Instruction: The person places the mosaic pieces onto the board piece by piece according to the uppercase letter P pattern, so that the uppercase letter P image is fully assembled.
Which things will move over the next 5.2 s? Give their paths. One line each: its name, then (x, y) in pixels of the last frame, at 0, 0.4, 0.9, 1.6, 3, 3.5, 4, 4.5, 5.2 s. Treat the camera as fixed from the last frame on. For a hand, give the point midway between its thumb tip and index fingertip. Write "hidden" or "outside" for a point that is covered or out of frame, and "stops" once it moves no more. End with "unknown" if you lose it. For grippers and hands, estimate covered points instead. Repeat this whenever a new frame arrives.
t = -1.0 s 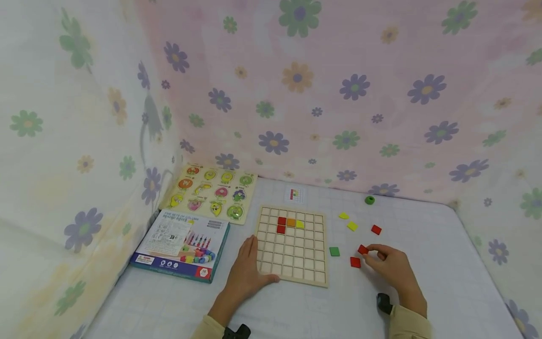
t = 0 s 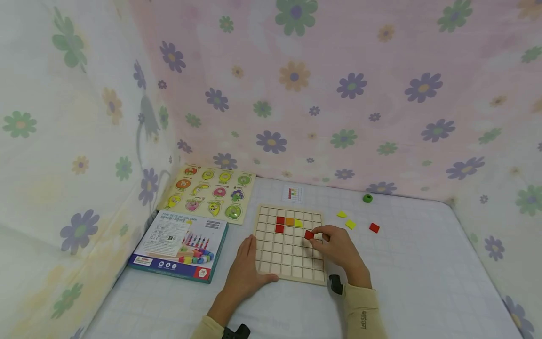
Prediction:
red square tile: (309, 235) (291, 234) (282, 235) (278, 237) stops
right hand: (317, 240) (299, 238) (288, 239) (285, 239) (281, 239) (279, 239) (292, 235) (342, 240) (366, 261)

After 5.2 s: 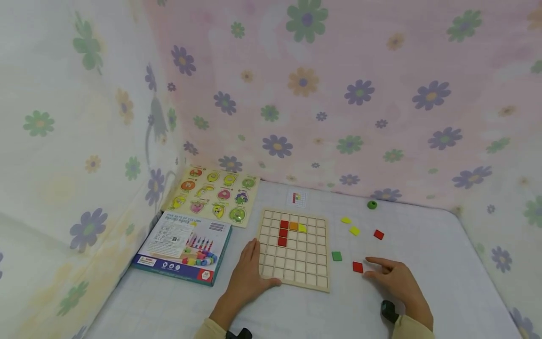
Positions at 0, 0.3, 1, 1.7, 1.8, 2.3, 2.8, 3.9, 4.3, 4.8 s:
red square tile: (357, 267) (357, 267) (357, 266) (360, 260) (358, 259) (343, 253) (325, 250) (286, 247) (281, 249) (281, 251)
right hand: (370, 268) (367, 272) (364, 270) (367, 265) (366, 264) (351, 259) (333, 256) (293, 251) (288, 252) (288, 254)

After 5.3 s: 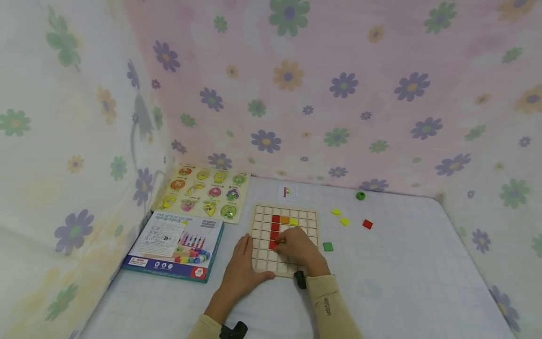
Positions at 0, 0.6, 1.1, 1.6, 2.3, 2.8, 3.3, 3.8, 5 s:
red square tile: (368, 224) (368, 224) (368, 224) (368, 224) (368, 224) (368, 224) (368, 224) (367, 224) (349, 222)
right hand: (279, 248) (276, 246) (298, 236) (342, 237) (376, 233) (379, 229) (376, 228) (375, 227) (357, 226)

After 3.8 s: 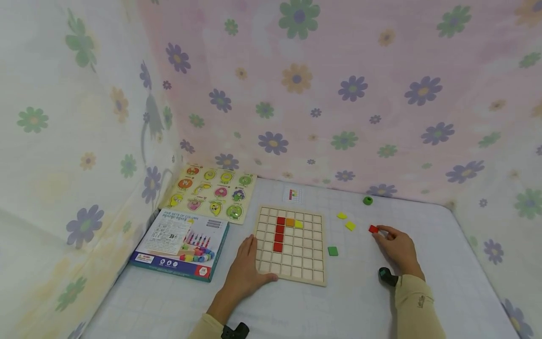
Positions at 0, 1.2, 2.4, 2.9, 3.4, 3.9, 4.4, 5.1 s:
red square tile: (373, 229) (355, 226) (297, 238) (279, 249) (276, 255) stops
right hand: (382, 232) (363, 230) (303, 242) (284, 254) (283, 257) (282, 260) (280, 258) (323, 248)

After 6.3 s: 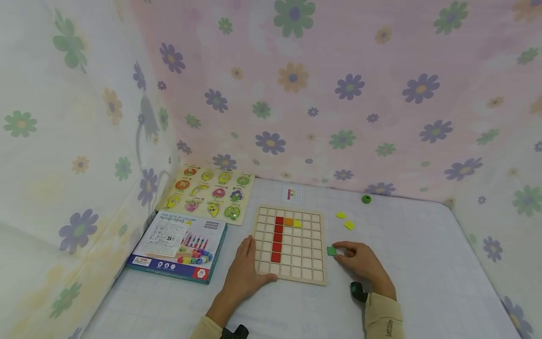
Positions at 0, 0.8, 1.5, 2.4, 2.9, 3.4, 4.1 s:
green square tile: (332, 250) (332, 248) (308, 243) (287, 238) stops
right hand: (339, 253) (340, 251) (315, 246) (295, 241) (296, 242) (291, 241) (308, 227)

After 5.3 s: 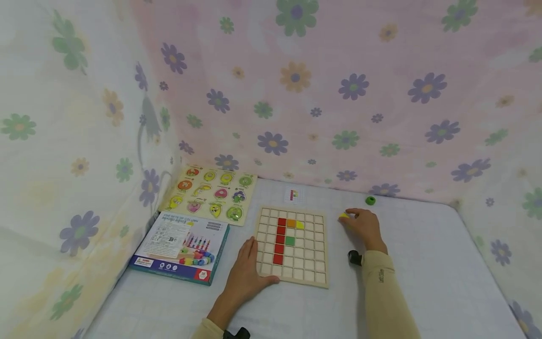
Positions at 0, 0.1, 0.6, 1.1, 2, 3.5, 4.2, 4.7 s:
yellow square tile: (344, 216) (344, 216) (344, 217) (343, 216) (311, 226) (299, 242) stops
right hand: (348, 216) (348, 216) (348, 217) (346, 216) (314, 229) (301, 245) stops

